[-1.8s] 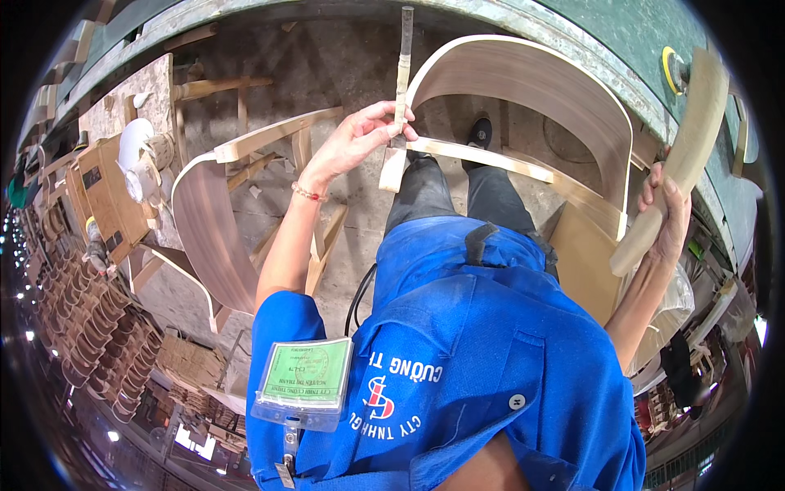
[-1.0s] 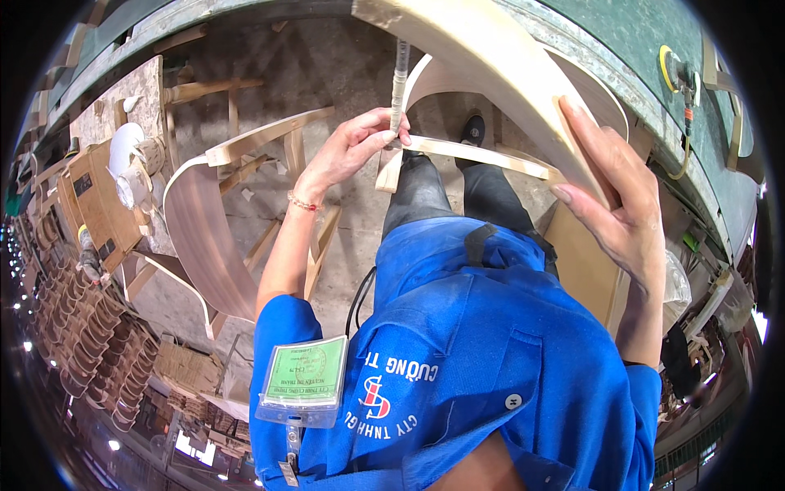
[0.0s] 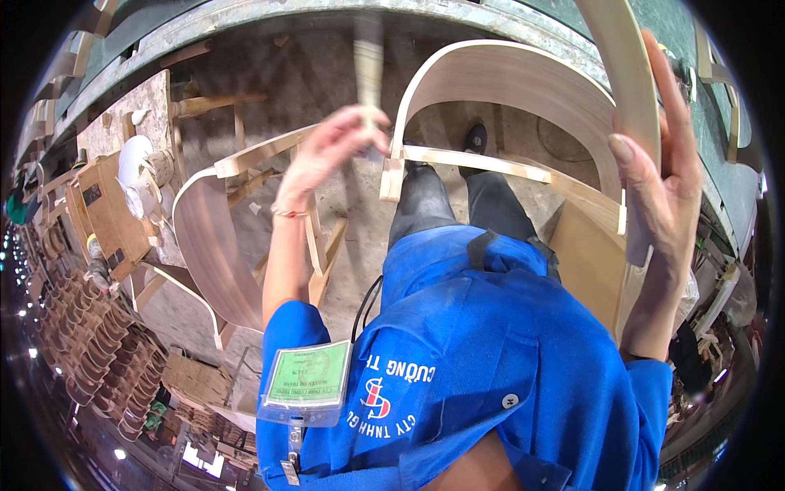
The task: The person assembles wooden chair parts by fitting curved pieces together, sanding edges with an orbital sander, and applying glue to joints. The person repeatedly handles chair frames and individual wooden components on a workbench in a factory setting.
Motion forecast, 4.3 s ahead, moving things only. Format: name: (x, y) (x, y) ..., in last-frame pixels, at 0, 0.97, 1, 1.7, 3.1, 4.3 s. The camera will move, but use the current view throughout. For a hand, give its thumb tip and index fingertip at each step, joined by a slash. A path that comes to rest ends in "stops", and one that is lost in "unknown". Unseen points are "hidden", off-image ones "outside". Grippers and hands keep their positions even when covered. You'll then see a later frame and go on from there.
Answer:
chisel with taped handle: (368, 80) (629, 151) (629, 152) (634, 162) (373, 85) (395, 103)
curved pale wooden block: (633, 98) (708, 272) (710, 274) (705, 254) (634, 182) (476, 90)
left hand: (366, 128)/(377, 118) (631, 190)/(631, 178) (630, 190)/(630, 178) (625, 196)/(628, 188) (389, 132)/(394, 119) (395, 146)/(404, 138)
right hand: (603, 141)/(643, 52) (687, 284)/(708, 275) (689, 286)/(709, 276) (690, 282)/(713, 261) (616, 245)/(645, 191) (543, 200)/(530, 117)

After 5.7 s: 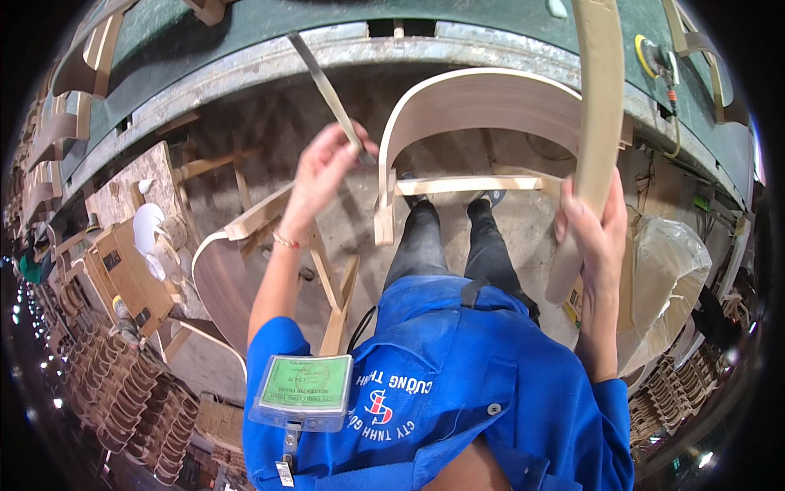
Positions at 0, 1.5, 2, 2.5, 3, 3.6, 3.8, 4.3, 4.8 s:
chisel with taped handle: (330, 96) (363, 164) (332, 132) outside stops
curved pale wooden block: (599, 135) (499, 127) (447, 107) outside stops
wooden chair frame with curved backrest: (491, 101) (491, 101) (491, 101) (496, 99) (536, 159) hidden hidden hidden hidden
left hand: (355, 141)/(363, 127) (373, 201)/(384, 193) (355, 164)/(360, 154) (349, 126)/(328, 105) (396, 218)/(399, 211) unknown
right hand: (565, 194)/(578, 149) (519, 258)/(538, 169) (483, 199)/(480, 122) (575, 84)/(590, 75) (601, 225)/(581, 223) unknown

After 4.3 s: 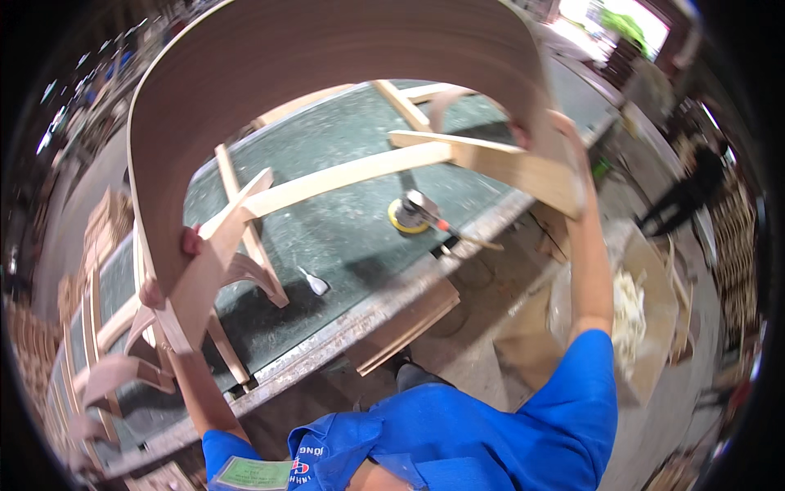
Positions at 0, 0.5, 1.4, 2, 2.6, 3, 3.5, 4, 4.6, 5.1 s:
wooden chair frame with curved backrest: (343, 49) (289, 107) (248, 183) stops
wooden chair frame with curved backrest: (239, 268) (239, 268) (178, 285) (140, 319) (102, 400) (113, 396) (120, 397) (113, 394) stops
orbital sander with yellow pad: (413, 212) (413, 212) (385, 240) (379, 242) (362, 245) (206, 377) (227, 388) (186, 359) (199, 370) (219, 366)
left hand: (147, 286)/(173, 241) (242, 186)/(239, 179) (278, 273)/(260, 275) (209, 277)/(221, 269) (86, 432)/(86, 366) (97, 434)/(99, 368) (104, 433)/(105, 367) stops
right hand: (544, 109)/(514, 107) (440, 97)/(434, 97) (382, 246)/(373, 216) (375, 248)/(366, 218) (360, 246)/(350, 218) (236, 380)/(164, 398) (252, 402)/(194, 434) (212, 369)/(149, 393) (223, 381)/(158, 413) (241, 374)/(178, 403)

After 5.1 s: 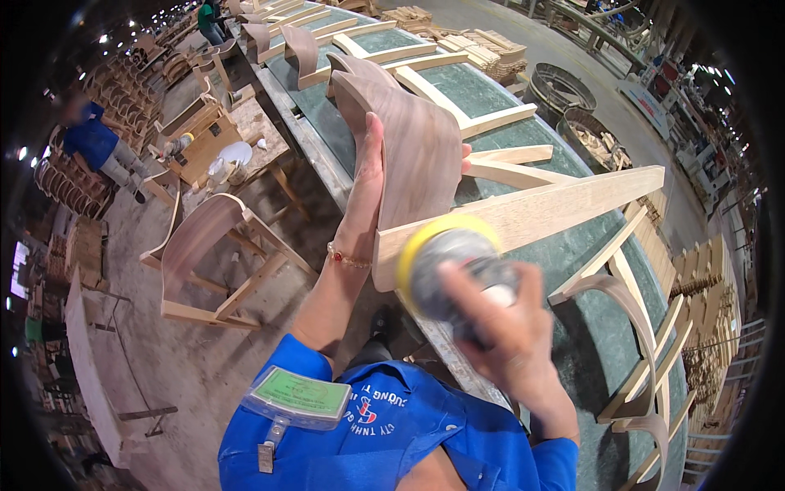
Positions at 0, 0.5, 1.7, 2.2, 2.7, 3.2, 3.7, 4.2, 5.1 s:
chisel with taped handle: (435, 202) (435, 202) (435, 202) (435, 202) (435, 202) (444, 221) (469, 244) (455, 258) (455, 258)
wooden chair frame with curved backrest: (415, 129) (417, 132) (392, 116) (365, 114) (411, 113) (511, 206) (509, 180) (487, 212) (638, 158)
orbital sander with yellow pad: (456, 273) (403, 303) (539, 249) (487, 296) (500, 316) (496, 309) stops
left hand: (368, 115)/(444, 127) (364, 114)/(447, 129) (390, 138)/(452, 148) (385, 135)/(453, 141) (471, 181)/(485, 158) (437, 239)/(439, 233) (460, 249)/(465, 242) (363, 162)/(400, 145) outside
right hand: (471, 329)/(451, 272) (425, 366)/(378, 327) (546, 299)/(570, 249) (481, 309)/(508, 280) (526, 325)/(520, 300) (553, 372)/(542, 343) (569, 349)/(546, 315) (557, 376)/(539, 368) (486, 333)/(466, 332)

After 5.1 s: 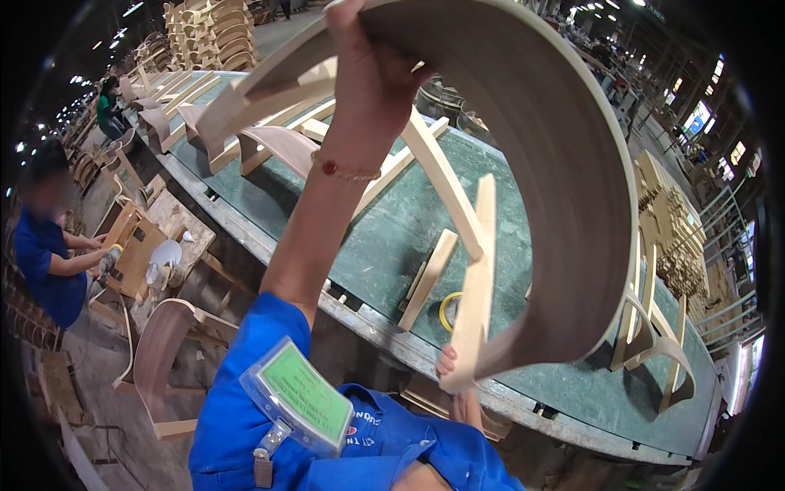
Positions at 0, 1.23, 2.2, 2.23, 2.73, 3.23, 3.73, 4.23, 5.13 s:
wooden chair frame with curved backrest: (558, 147) (419, 341) (398, 341) (411, 338) (410, 346) (412, 344) (400, 343) stops
small white glue bottle: (509, 343) (509, 343) (530, 347) (530, 347) (540, 348) (488, 323) (452, 326) (450, 315) (451, 316)
left hand: outside (460, 390)/(462, 287) (452, 389)/(464, 289) (450, 393)/(466, 297) (446, 401)/(453, 299) (460, 394)/(455, 296) (442, 396)/(441, 340) (433, 395)/(435, 335) (435, 394)/(438, 329)
right hand: (467, 342)/(448, 349) (464, 323)/(474, 292) (514, 323)/(523, 316) (523, 330)/(530, 326) (531, 345)/(535, 341) (476, 336)/(502, 309) (446, 338)/(464, 312) (441, 330)/(457, 305) (444, 330)/(457, 307)

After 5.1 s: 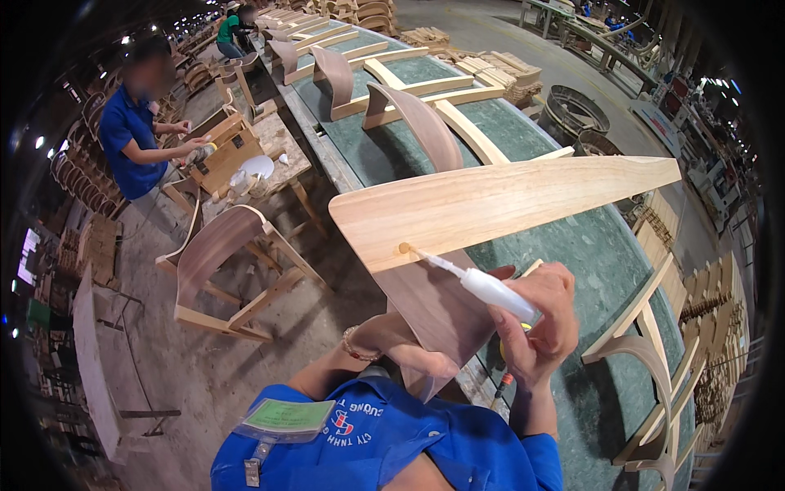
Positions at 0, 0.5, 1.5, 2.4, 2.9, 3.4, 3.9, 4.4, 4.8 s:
wooden chair frame with curved backrest: (435, 304) (439, 302) (457, 319) (454, 330) (467, 314) (468, 333) (467, 324) (458, 325) (462, 316)
orbital sander with yellow pad: (556, 342) (556, 342) (592, 348) (337, 235) (557, 328) (467, 296) (433, 262) (397, 265) (536, 267)
small white glue bottle: (495, 292) (599, 325) (545, 461) stops
left hand: (447, 371)/(479, 311) (444, 372)/(505, 300) (469, 364)/(499, 287) (465, 346)/(473, 354) (465, 356)/(471, 356) (463, 359)/(479, 345) (466, 356)/(475, 351) (463, 360)/(473, 355) (469, 357)/(464, 364)
right hand: (483, 307)/(504, 285) (588, 337)/(590, 329) (589, 344)/(629, 300) (346, 235)/(289, 141) (551, 283)/(561, 205) (497, 287)/(469, 198) (457, 259)/(428, 165) (431, 265)/(383, 176) (547, 239)/(556, 147)

